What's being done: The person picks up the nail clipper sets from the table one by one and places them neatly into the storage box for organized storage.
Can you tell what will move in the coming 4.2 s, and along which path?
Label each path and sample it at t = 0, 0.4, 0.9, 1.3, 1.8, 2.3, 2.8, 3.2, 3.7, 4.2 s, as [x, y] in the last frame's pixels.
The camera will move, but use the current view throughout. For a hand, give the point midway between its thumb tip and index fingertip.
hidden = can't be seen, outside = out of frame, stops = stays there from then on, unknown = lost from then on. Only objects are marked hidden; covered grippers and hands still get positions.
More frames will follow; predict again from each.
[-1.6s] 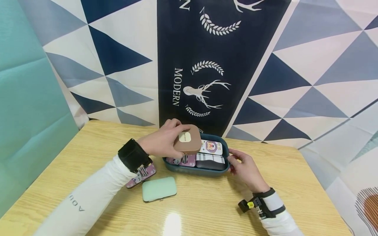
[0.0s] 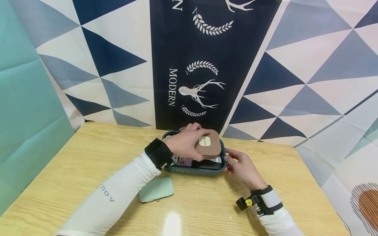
brown square case: [206, 144] [209, 146] [211, 147] stops
left hand: [214, 145] [216, 147] [218, 149] [219, 152] [219, 152] [218, 153] [219, 153] [219, 152] [219, 152] [216, 146]

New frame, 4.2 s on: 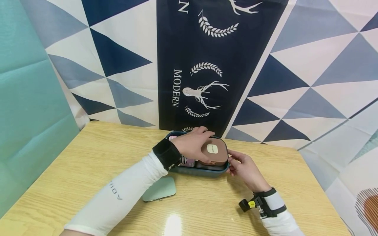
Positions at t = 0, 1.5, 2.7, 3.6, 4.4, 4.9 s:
left hand: [219, 147] [195, 141] [166, 149] [155, 160] [149, 169] [146, 172]

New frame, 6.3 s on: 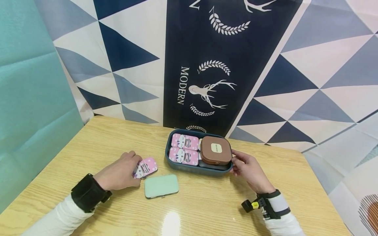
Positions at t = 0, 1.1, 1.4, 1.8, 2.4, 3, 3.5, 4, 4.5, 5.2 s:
pink cartoon nail clipper case: [142, 170] [140, 164] [140, 160] [142, 155] [148, 146] [155, 141] [160, 137] [168, 135] [175, 134] [183, 135]
left hand: [146, 172] [143, 166] [143, 162] [145, 156] [151, 147] [158, 142] [165, 138] [172, 136] [180, 135] [189, 136]

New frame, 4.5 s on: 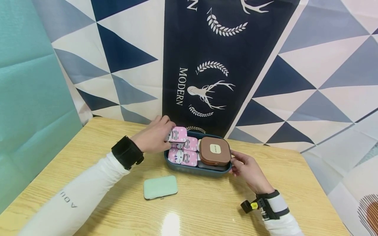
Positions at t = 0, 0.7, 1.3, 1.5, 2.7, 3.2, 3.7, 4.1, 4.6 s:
pink cartoon nail clipper case: [174, 135] [182, 136] [185, 138] [185, 138] stops
left hand: [179, 136] [187, 137] [191, 139] stops

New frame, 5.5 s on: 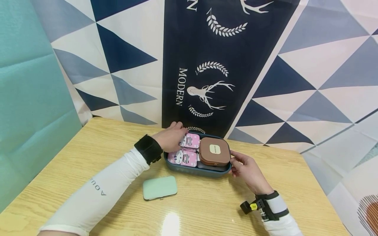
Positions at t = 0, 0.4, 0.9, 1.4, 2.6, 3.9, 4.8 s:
left hand: [190, 141] [189, 140] [187, 139] [185, 138] [172, 140] [166, 157] [163, 171]

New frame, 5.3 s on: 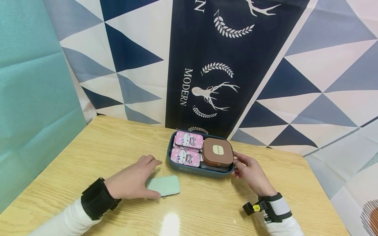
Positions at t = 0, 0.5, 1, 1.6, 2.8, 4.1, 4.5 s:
left hand: [167, 179] [167, 184] [166, 185] stops

